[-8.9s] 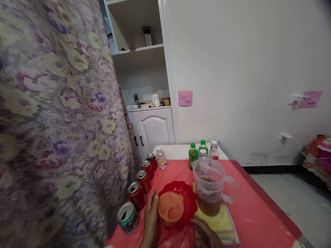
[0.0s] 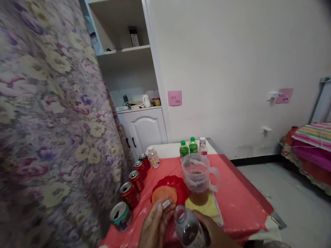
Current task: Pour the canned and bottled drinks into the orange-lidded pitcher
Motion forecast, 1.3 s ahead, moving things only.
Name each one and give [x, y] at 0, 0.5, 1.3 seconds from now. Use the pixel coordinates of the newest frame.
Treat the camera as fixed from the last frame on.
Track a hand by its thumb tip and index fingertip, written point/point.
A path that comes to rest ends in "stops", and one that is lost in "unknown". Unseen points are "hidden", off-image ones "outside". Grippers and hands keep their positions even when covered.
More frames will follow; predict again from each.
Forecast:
clear tea bottle with white label: [190, 231] [189, 230] [204, 219]
white bottle cap: [167, 204] [174, 206] [148, 209]
left hand: [162, 202]/[167, 199] [171, 208]/[175, 203] [146, 209]/[146, 204]
right hand: outside/[182, 216] outside/[182, 215] outside/[196, 203]

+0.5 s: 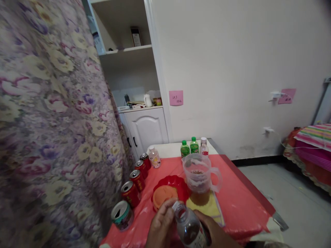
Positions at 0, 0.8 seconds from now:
clear tea bottle with white label: [190, 229] [206, 219]
white bottle cap: [175, 206] [149, 209]
left hand: [172, 208]/[177, 202] [147, 208]/[147, 203]
right hand: outside/[183, 215] outside/[197, 203]

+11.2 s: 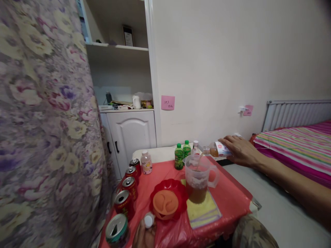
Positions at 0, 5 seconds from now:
right hand: [230, 152]/[219, 143] [220, 148]/[209, 144]

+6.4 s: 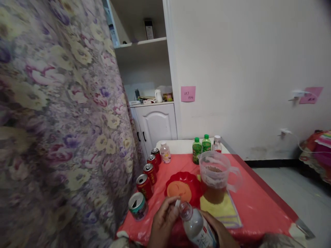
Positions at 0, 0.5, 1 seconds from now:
clear tea bottle with white label: [197, 227] [199, 231] [199, 234]
white bottle cap: [178, 204] [183, 213] [186, 214]
left hand: [177, 206]/[180, 200] [190, 214]/[189, 208] [191, 221]/[193, 206]

